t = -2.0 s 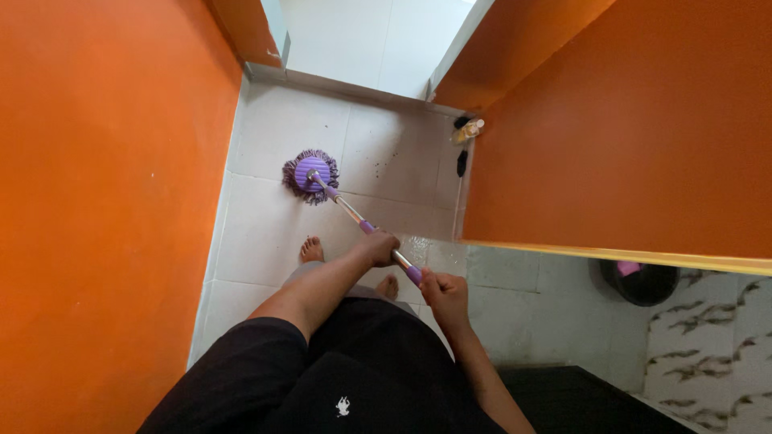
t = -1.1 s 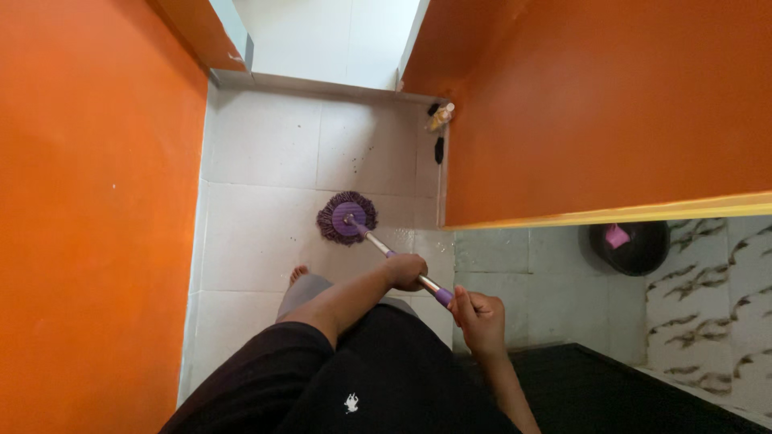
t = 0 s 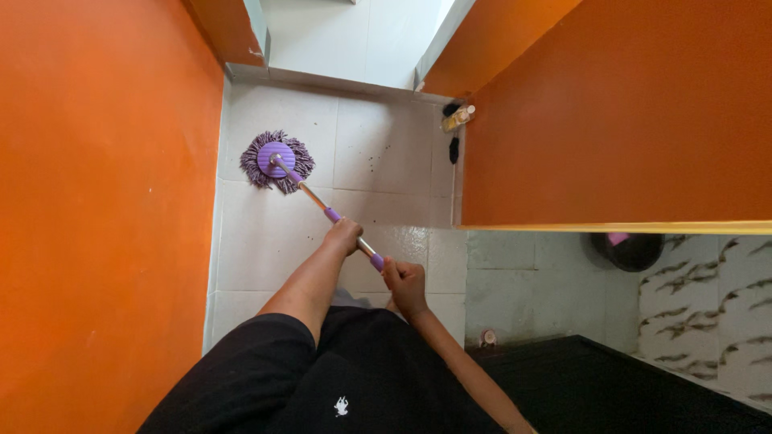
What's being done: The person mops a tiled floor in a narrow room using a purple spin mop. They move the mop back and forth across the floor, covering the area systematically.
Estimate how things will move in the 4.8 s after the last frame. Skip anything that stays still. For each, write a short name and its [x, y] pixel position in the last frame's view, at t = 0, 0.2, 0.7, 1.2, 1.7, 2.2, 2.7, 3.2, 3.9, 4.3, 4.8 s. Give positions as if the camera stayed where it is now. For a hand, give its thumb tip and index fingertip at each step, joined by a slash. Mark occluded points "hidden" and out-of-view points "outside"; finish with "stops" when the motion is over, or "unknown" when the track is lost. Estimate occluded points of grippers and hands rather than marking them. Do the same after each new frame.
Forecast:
purple spin mop: [296, 177] [312, 194] [424, 268] [432, 278] [338, 244] [274, 223] [331, 259] [420, 307] [367, 295] [281, 268] [272, 275]
left hand: [355, 244]/[355, 240] [377, 252]/[375, 249] [485, 315]/[480, 305] [485, 323]/[477, 316] [399, 306]/[396, 300] [338, 276]/[337, 271] [408, 298]/[400, 292] [483, 339]/[478, 335] [437, 325]/[434, 321] [371, 300]/[365, 297] [351, 312]/[350, 306]
right hand: [387, 258]/[385, 279] [415, 271]/[414, 293] [532, 334]/[535, 357] [564, 346]/[560, 372] [447, 325]/[445, 348] [368, 309]/[366, 322] [450, 323]/[445, 341] [559, 361]/[562, 385] [511, 341]/[506, 369] [415, 306]/[414, 329] [393, 341]/[397, 366]

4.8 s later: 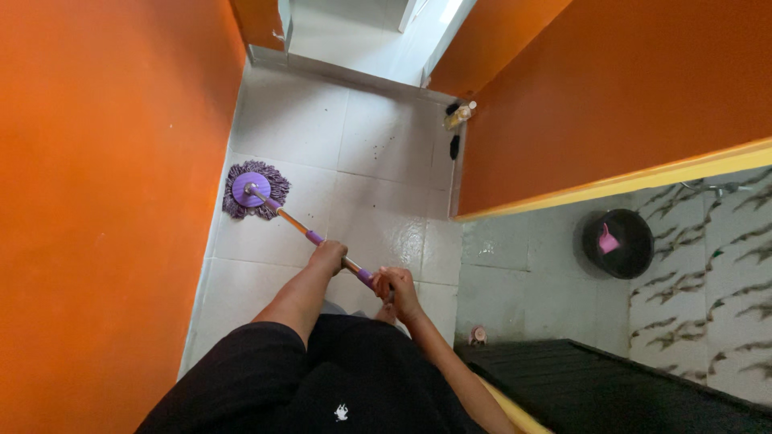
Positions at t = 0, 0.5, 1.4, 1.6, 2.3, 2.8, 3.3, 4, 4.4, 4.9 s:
purple spin mop: [274, 205] [362, 250] [384, 272] [336, 253] [271, 245] [358, 291] [420, 327] [301, 296] [251, 279] [269, 292]
left hand: [344, 263]/[343, 258] [434, 296]/[432, 290] [439, 311]/[433, 308] [398, 297]/[394, 294] [337, 295]/[335, 296] [436, 329]/[433, 322] [486, 360]/[482, 356] [381, 348]/[377, 342] [330, 325]/[326, 321] [358, 323]/[348, 321]
right hand: [384, 266]/[386, 292] [488, 300]/[487, 325] [514, 306]/[505, 336] [463, 287]/[452, 314] [373, 331]/[370, 343] [514, 354]/[505, 383] [555, 368]/[557, 404] [429, 359]/[424, 380] [368, 348]/[360, 363] [390, 367]/[388, 390]

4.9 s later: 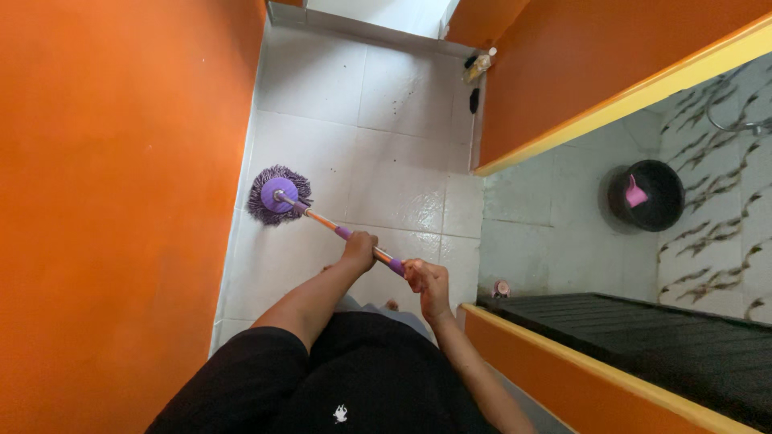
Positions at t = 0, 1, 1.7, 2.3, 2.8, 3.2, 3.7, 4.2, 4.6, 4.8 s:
purple spin mop: [300, 207] [447, 270] [341, 197] [308, 170] [399, 197] [459, 232] [440, 208] [400, 135] [396, 146] [394, 174]
left hand: [385, 250]/[375, 249] [478, 312]/[474, 308] [393, 264]/[391, 260] [373, 248]/[367, 235] [448, 282]/[438, 272] [463, 307]/[464, 294] [423, 277]/[422, 275] [376, 225]/[382, 221] [369, 233]/[378, 229] [370, 260]/[374, 259]
right hand: [421, 262]/[419, 286] [540, 327]/[534, 355] [453, 265]/[439, 293] [420, 247]/[410, 270] [530, 276]/[513, 299] [553, 299]/[523, 315] [505, 294]/[471, 293] [421, 252]/[395, 252] [398, 264]/[375, 268] [402, 301]/[377, 305]

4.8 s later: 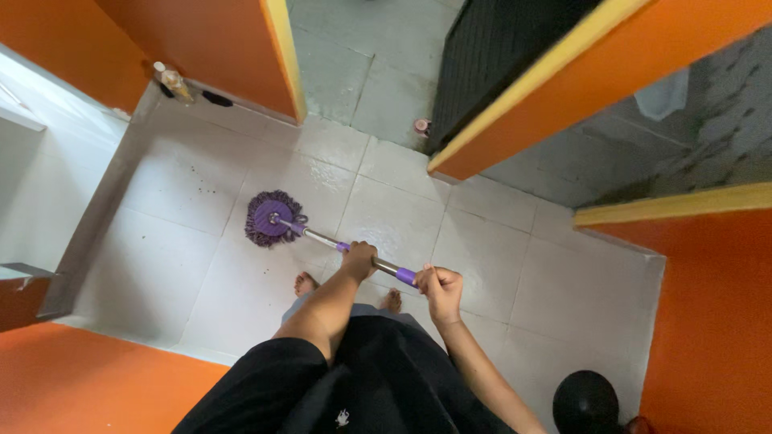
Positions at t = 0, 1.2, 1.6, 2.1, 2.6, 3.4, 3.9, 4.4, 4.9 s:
purple spin mop: [297, 228] [354, 242] [269, 227] [290, 233] [427, 269] [314, 287] [206, 314] [208, 307] [336, 206]
left hand: [376, 265]/[375, 260] [415, 284]/[409, 283] [340, 277]/[336, 271] [368, 281]/[361, 274] [473, 293]/[461, 292] [393, 281]/[390, 276] [308, 305]/[304, 300] [306, 268]/[297, 266] [390, 193]/[384, 197]
right hand: [428, 263]/[426, 288] [479, 275]/[479, 299] [373, 272]/[374, 287] [413, 284]/[413, 308] [538, 301]/[537, 326] [445, 269]/[452, 297] [328, 291]/[343, 311] [315, 280]/[331, 292] [376, 185]/[403, 186]

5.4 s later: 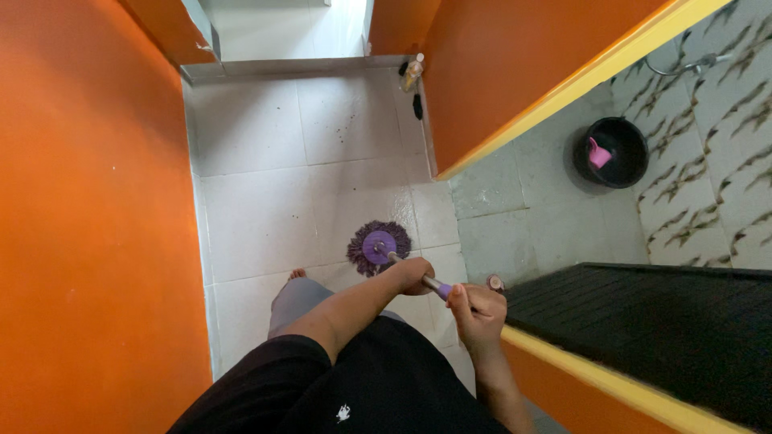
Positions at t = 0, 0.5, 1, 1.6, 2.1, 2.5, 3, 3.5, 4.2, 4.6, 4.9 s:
purple spin mop: [392, 256] [278, 207] [229, 188] [331, 231] [419, 278] [367, 271] [247, 248] [272, 261] [427, 318] [406, 321] [355, 309]
left hand: [429, 289]/[421, 287] [351, 255]/[347, 252] [297, 238]/[300, 231] [412, 276]/[405, 271] [464, 306]/[451, 304] [421, 303]/[416, 300] [324, 289]/[324, 287] [359, 290]/[355, 287] [454, 328]/[450, 325] [442, 329]/[436, 326] [412, 321]/[407, 318]
right hand: [456, 282]/[454, 306] [378, 250]/[370, 272] [311, 251]/[313, 265] [437, 281]/[440, 302] [479, 312]/[492, 335] [461, 310]/[455, 337] [349, 309]/[346, 325] [387, 315]/[387, 333] [463, 371]/[483, 391] [478, 365]/[484, 387] [473, 341]/[473, 368]

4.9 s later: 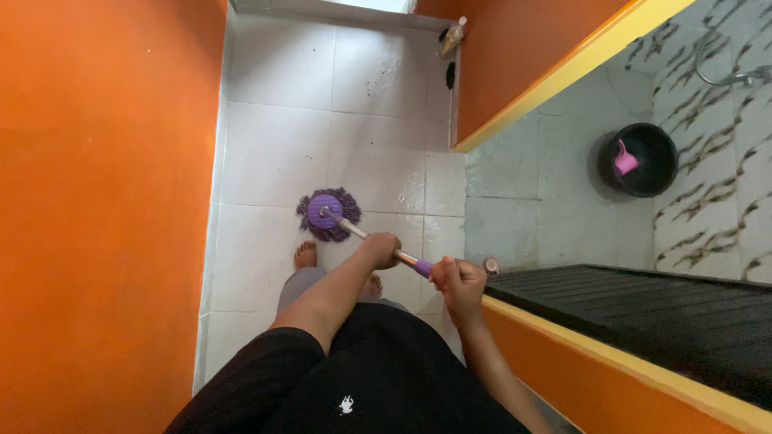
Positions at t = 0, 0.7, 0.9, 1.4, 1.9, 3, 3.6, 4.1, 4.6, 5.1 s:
purple spin mop: [343, 222] [288, 196] [291, 199] [401, 231] [410, 238] [241, 187] [248, 199] [384, 263] [413, 275] [329, 251]
left hand: [397, 259]/[392, 256] [365, 252]/[356, 237] [371, 259]/[361, 248] [447, 258]/[434, 258] [443, 270]/[435, 269] [311, 254]/[306, 249] [343, 242]/[332, 244] [430, 291]/[426, 287] [431, 305]/[430, 300] [396, 290]/[388, 285]
right hand: [448, 254]/[443, 281] [380, 261]/[386, 278] [387, 267]/[392, 285] [437, 270]/[453, 297] [437, 281]/[455, 307] [304, 273]/[314, 292] [335, 266]/[338, 290] [401, 302]/[409, 328] [403, 331]/[417, 349] [429, 307]/[428, 340]

